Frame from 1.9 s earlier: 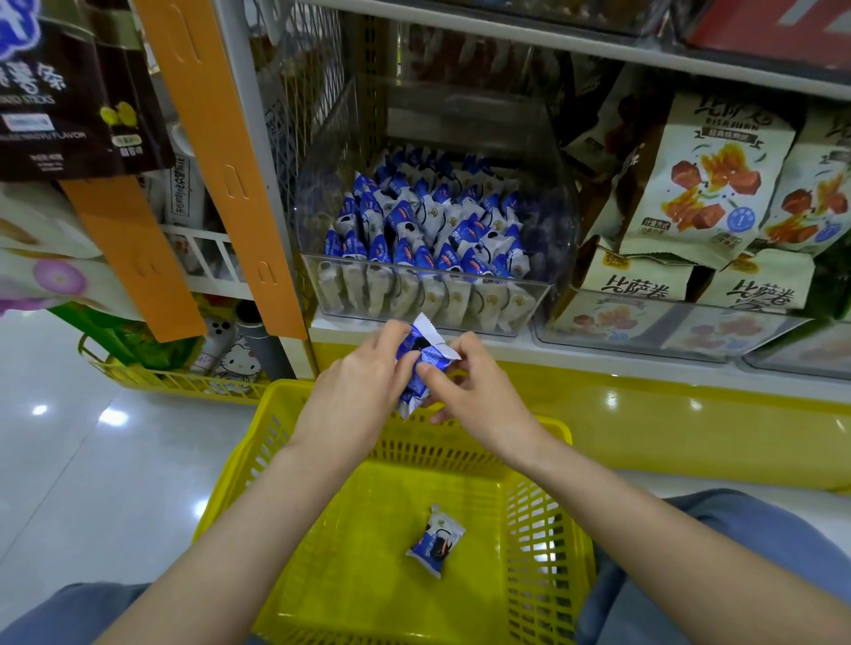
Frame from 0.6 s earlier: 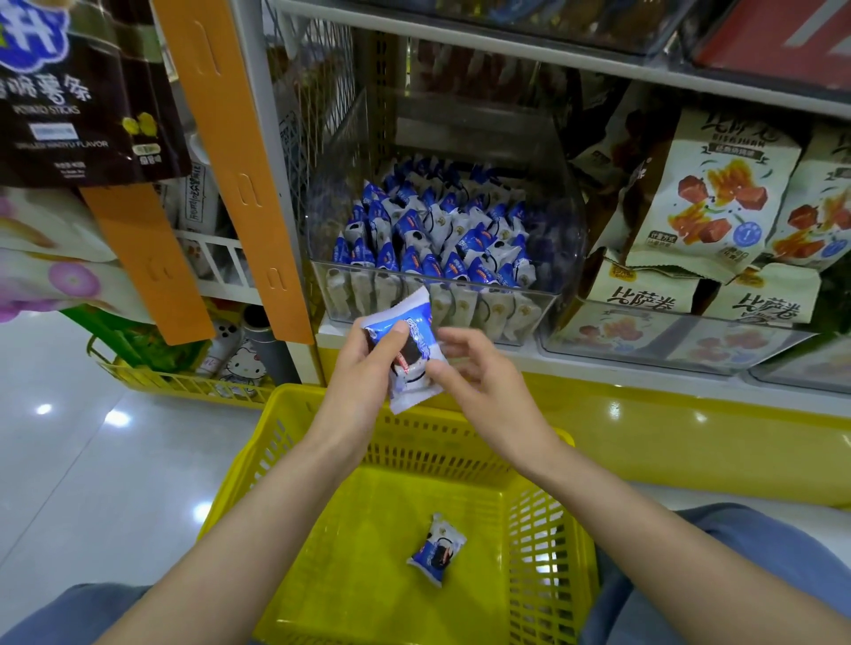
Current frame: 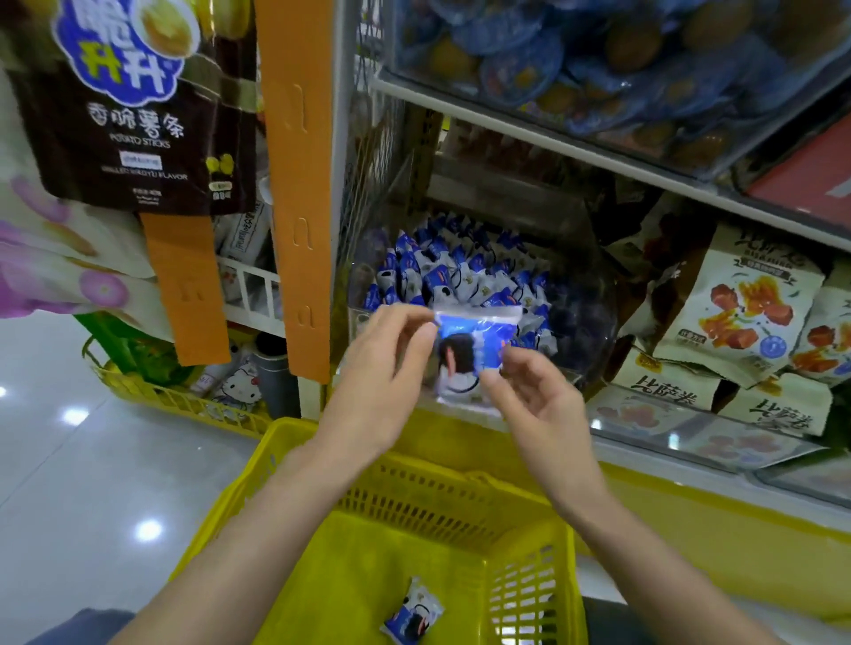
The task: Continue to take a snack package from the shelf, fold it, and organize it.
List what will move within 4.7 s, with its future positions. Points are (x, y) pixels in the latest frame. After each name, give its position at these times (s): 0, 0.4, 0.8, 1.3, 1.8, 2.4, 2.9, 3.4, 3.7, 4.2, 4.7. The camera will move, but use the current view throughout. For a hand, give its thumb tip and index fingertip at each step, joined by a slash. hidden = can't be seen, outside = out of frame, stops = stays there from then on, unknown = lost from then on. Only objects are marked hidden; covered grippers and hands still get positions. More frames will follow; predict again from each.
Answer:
blue and white cookie packet: (472, 356) (478, 274) (454, 288) hidden hidden hidden hidden hidden hidden hidden hidden
blue and white cookie packet: hidden hidden hidden hidden hidden hidden (490, 296) (488, 271) (467, 373) (457, 429) (457, 400)
left hand: (430, 321)/(441, 325) (424, 319)/(412, 335) (420, 322)/(413, 334) (423, 321)/(416, 333) (423, 321)/(417, 334) (424, 324)/(417, 335) (407, 335)/(409, 328) (422, 311)/(424, 294) (466, 370)/(467, 351) (449, 376)/(443, 403) (442, 380)/(434, 372)
right hand: (478, 372)/(485, 357) (485, 278)/(500, 266) (447, 279)/(463, 297) (497, 250)/(493, 257) (481, 301)/(506, 284) (482, 287)/(482, 287) (483, 300)/(486, 308) (499, 243)/(497, 244) (477, 343)/(469, 359) (462, 394)/(456, 396) (483, 402)/(488, 400)

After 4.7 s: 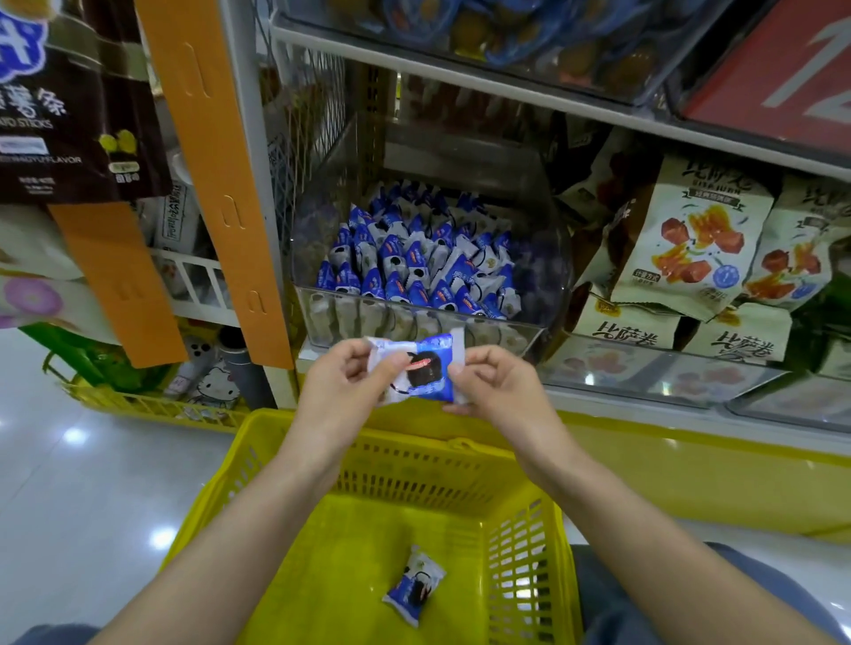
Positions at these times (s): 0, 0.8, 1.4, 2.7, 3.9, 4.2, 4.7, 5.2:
blue and white cookie packet: (418, 368) (417, 423) (413, 426) (440, 392) (459, 400) (442, 375) (445, 379) (425, 393)
left hand: (399, 350)/(392, 343) (421, 367)/(422, 384) (419, 367)/(430, 378) (414, 371)/(417, 362) (449, 402)/(462, 345) (439, 384)/(427, 357) (434, 384)/(442, 374) (412, 377)/(402, 376)
right hand: (445, 368)/(449, 365) (420, 378)/(426, 387) (426, 380)/(427, 382) (452, 356)/(450, 361) (456, 355)/(435, 357) (468, 344)/(428, 356) (449, 362)/(427, 361) (413, 398)/(405, 375)

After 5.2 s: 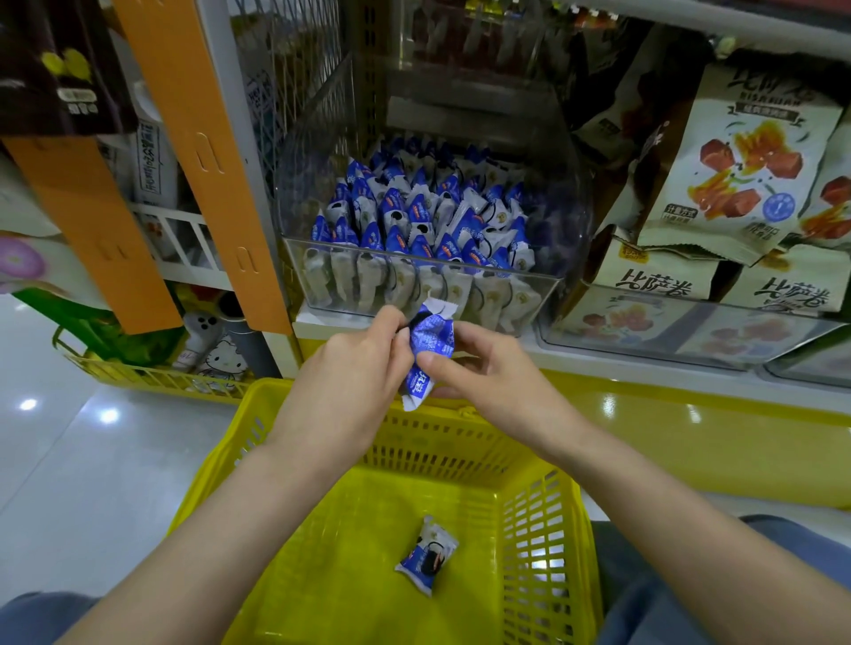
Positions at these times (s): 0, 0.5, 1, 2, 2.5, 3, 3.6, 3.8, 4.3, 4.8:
blue and white cookie packet: (427, 351) (422, 362) (439, 339) (445, 304) (443, 361) (461, 306) (406, 275) (364, 242) (348, 230) (343, 236)
blue and white cookie packet: hidden hidden hidden hidden hidden hidden hidden hidden (467, 215) (395, 152)
left hand: (411, 332)/(402, 334) (404, 321)/(403, 344) (446, 339)/(445, 320) (411, 312)/(416, 310) (429, 321)/(430, 336) (446, 324)/(439, 295) (403, 273)/(411, 259) (364, 240)/(367, 218) (346, 223)/(339, 203) (313, 202)/(357, 207)
right hand: (414, 357)/(405, 332) (408, 365)/(397, 336) (427, 342)/(438, 307) (483, 309)/(484, 304) (439, 334)/(432, 330) (485, 291)/(490, 293) (417, 307)/(433, 281) (448, 199)/(447, 188) (461, 231)/(484, 239) (385, 116)/(399, 149)

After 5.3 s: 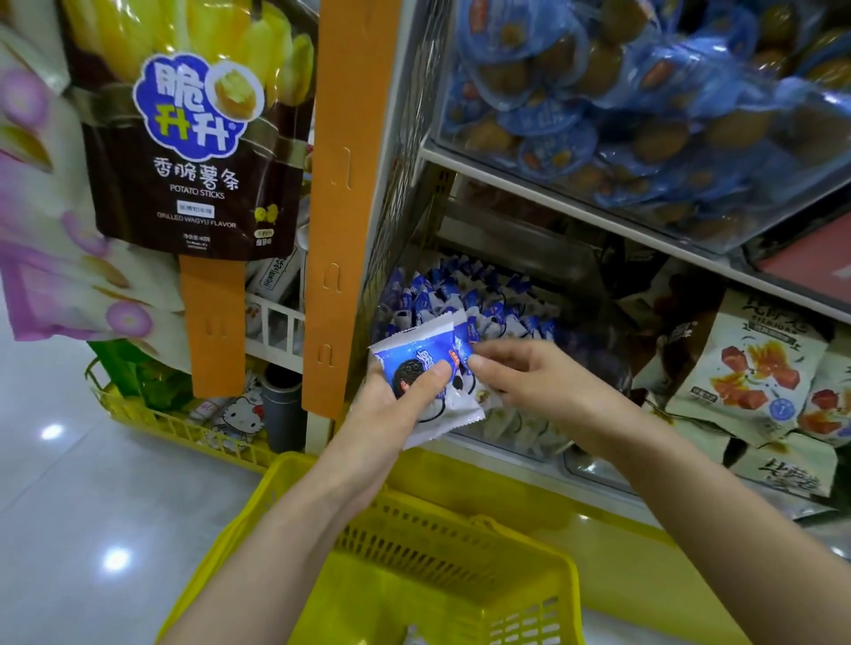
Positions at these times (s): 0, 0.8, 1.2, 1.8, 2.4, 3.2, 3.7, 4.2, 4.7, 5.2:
blue and white cookie packet: (464, 359) (506, 330) (501, 339) hidden hidden hidden hidden hidden hidden hidden
blue and white cookie packet: (424, 382) (405, 372) (410, 374) (420, 377) (469, 466) (484, 437) (475, 492) (480, 508) (477, 429) (487, 438)
left hand: (456, 367)/(446, 340) (424, 356)/(423, 343) (429, 356)/(427, 339) (438, 360)/(439, 353) (470, 409)/(470, 419) (480, 424)/(471, 405) (476, 445)/(483, 464) (484, 446)/(486, 464) (461, 403)/(490, 421) (482, 436)/(493, 408)
right hand: (461, 358)/(447, 353) (516, 327)/(521, 322) (505, 341)/(517, 349) (487, 327)/(492, 340) (481, 415)/(475, 425) (501, 453)/(510, 441) (485, 458)/(482, 455) (495, 460)/(492, 458) (508, 458)/(497, 451) (499, 448)/(496, 426)

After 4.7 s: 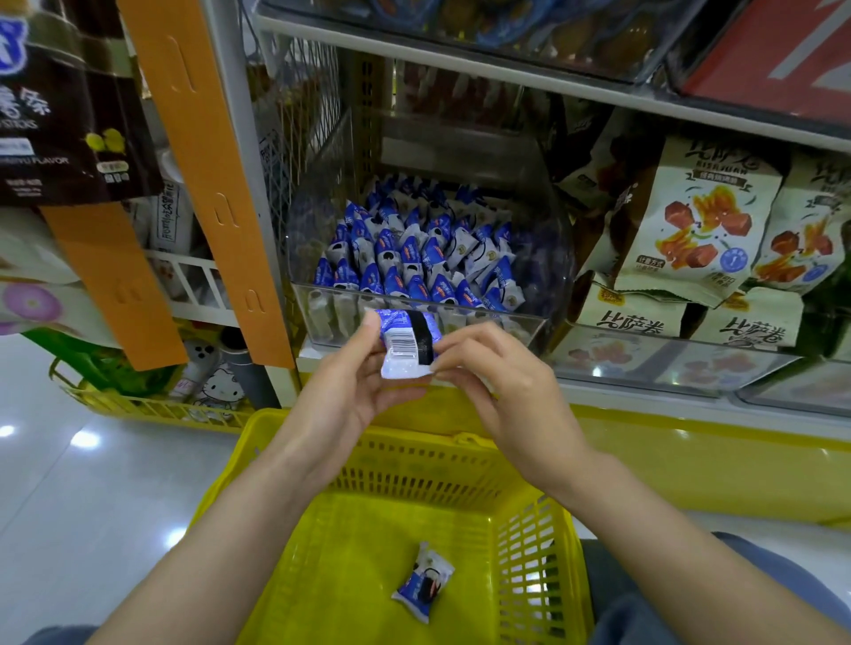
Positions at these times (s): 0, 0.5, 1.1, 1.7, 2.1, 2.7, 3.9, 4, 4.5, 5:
blue and white cookie packet: (408, 343) (422, 350) (440, 359) (425, 384) (439, 353) (408, 352) (454, 265) (456, 266) hidden hidden
left hand: (385, 318)/(427, 333) (417, 349)/(422, 318) (422, 366)/(439, 331) (403, 358)/(415, 364) (427, 363)/(436, 335) (384, 306)/(410, 315) (387, 287)/(394, 292) (386, 285)/(393, 293) (383, 282)/(392, 289) (384, 283)/(398, 284)
right hand: (441, 364)/(434, 361) (437, 358)/(431, 336) (439, 358)/(435, 336) (413, 388)/(409, 353) (425, 375)/(434, 330) (416, 368)/(416, 338) (447, 258)/(452, 261) (452, 256)/(452, 257) (486, 252)/(494, 267) (477, 239)/(486, 253)

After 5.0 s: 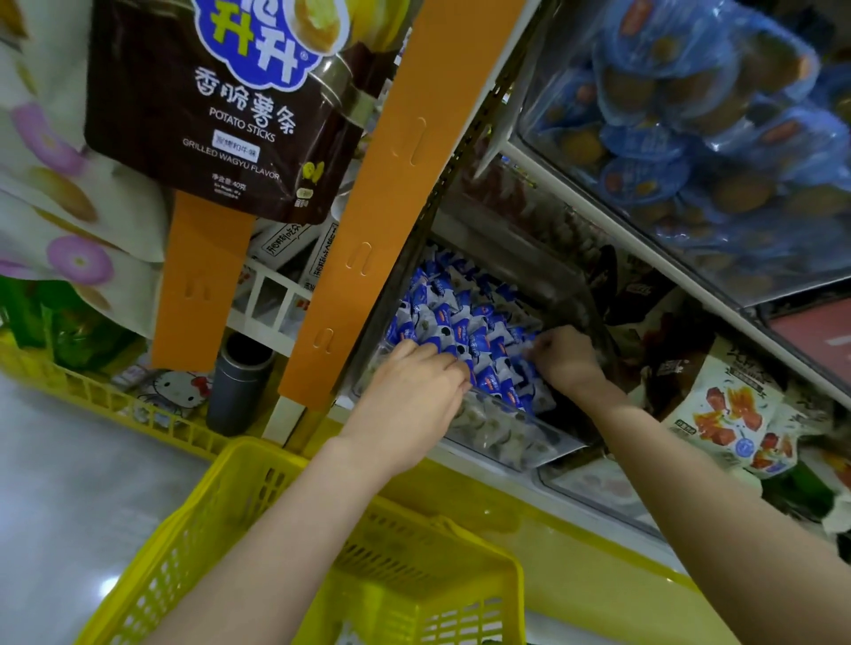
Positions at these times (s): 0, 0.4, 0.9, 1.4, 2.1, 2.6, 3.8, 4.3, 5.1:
blue and white cookie packet: (532, 351) (531, 339) (490, 491) (476, 527) (465, 481) (466, 522) (484, 461) (496, 472) (490, 481)
left hand: (475, 373)/(474, 372) (484, 359)/(490, 339) (498, 485)/(499, 456) (479, 462)/(475, 489) (462, 431)/(459, 457) (481, 471)/(463, 489) (470, 446)/(479, 435) (488, 471)/(492, 439) (481, 472)/(487, 456)
right hand: (524, 343)/(528, 358) (559, 305)/(555, 314) (504, 446)/(505, 460) (484, 476)/(480, 476) (470, 507)/(474, 499) (492, 479)/(486, 493) (491, 489)/(502, 461) (503, 468)/(485, 463) (487, 475)/(481, 453)

